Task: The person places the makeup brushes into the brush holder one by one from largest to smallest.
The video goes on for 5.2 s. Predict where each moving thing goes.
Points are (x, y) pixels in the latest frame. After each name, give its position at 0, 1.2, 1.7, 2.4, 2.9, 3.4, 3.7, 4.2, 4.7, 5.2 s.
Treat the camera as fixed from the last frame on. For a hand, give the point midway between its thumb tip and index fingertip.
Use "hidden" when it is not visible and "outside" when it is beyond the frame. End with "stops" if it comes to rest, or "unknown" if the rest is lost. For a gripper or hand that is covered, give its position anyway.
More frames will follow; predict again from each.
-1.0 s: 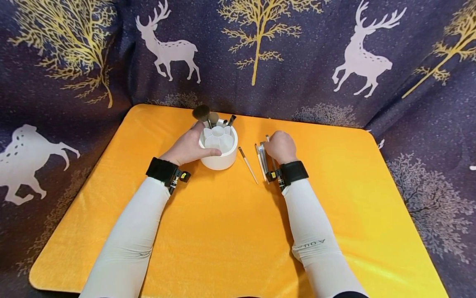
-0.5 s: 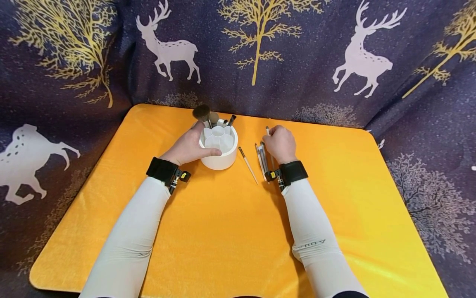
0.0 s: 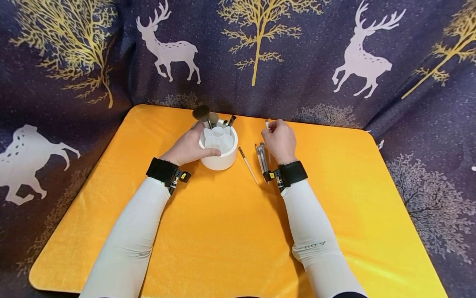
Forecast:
thin small-tipped makeup brush: (269, 137) (264, 129) (261, 125) (254, 126) (251, 124) (248, 123) (243, 126) (237, 130) (236, 141) (236, 141)
right hand: (268, 129) (265, 120) (263, 118) (257, 117) (255, 117) (253, 117) (249, 119) (241, 122) (242, 120) (249, 118)

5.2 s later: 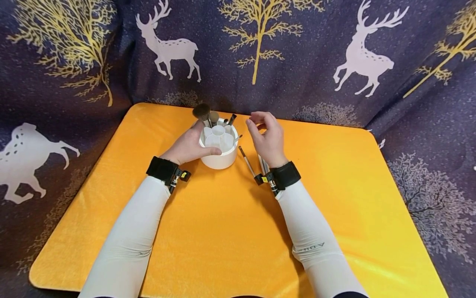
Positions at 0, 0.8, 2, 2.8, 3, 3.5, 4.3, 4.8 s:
right hand: (249, 117) (254, 119) (260, 130) (262, 143) (262, 146) (264, 148) stops

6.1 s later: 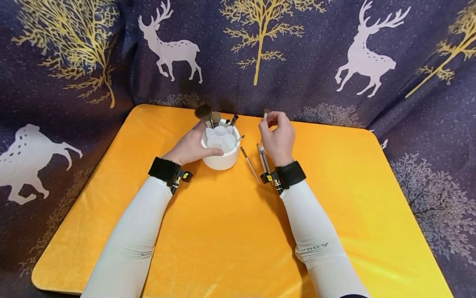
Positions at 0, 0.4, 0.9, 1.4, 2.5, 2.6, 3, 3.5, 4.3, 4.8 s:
flat brown-bristled makeup brush: (264, 126) (262, 122) (253, 120) (248, 123) (238, 138) stops
right hand: (266, 118) (266, 114) (260, 114) (255, 116) (249, 117) (250, 116) (256, 115) (259, 116) (261, 118) (260, 123)

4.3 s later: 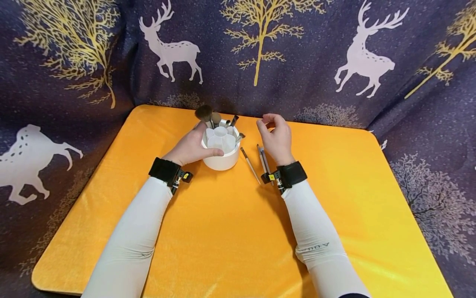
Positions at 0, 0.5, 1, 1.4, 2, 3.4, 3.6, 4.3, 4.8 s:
white-tipped makeup brush: (266, 161) (266, 161) (266, 161) (266, 161) (266, 161) (266, 162) (267, 161) (266, 153) (265, 143)
right hand: (261, 119) (260, 123) (261, 128) (262, 133) (263, 148) (261, 153) (262, 153) (264, 143) (263, 126)

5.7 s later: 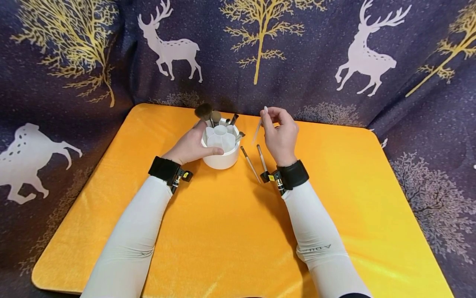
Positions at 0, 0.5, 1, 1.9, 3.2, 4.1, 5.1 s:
white-tipped makeup brush: (259, 127) (256, 121) (251, 122) (236, 133) stops
right hand: (264, 110) (265, 109) (261, 110) (247, 115) (258, 111) (262, 111) (261, 126)

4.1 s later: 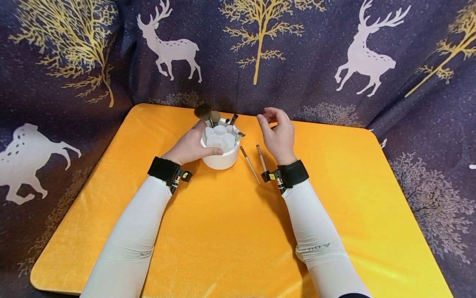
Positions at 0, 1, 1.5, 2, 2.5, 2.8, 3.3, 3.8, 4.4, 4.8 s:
right hand: (261, 112) (261, 126) (260, 136) (260, 148) (261, 154) (262, 155) (262, 157) (262, 155) (263, 153) (262, 148)

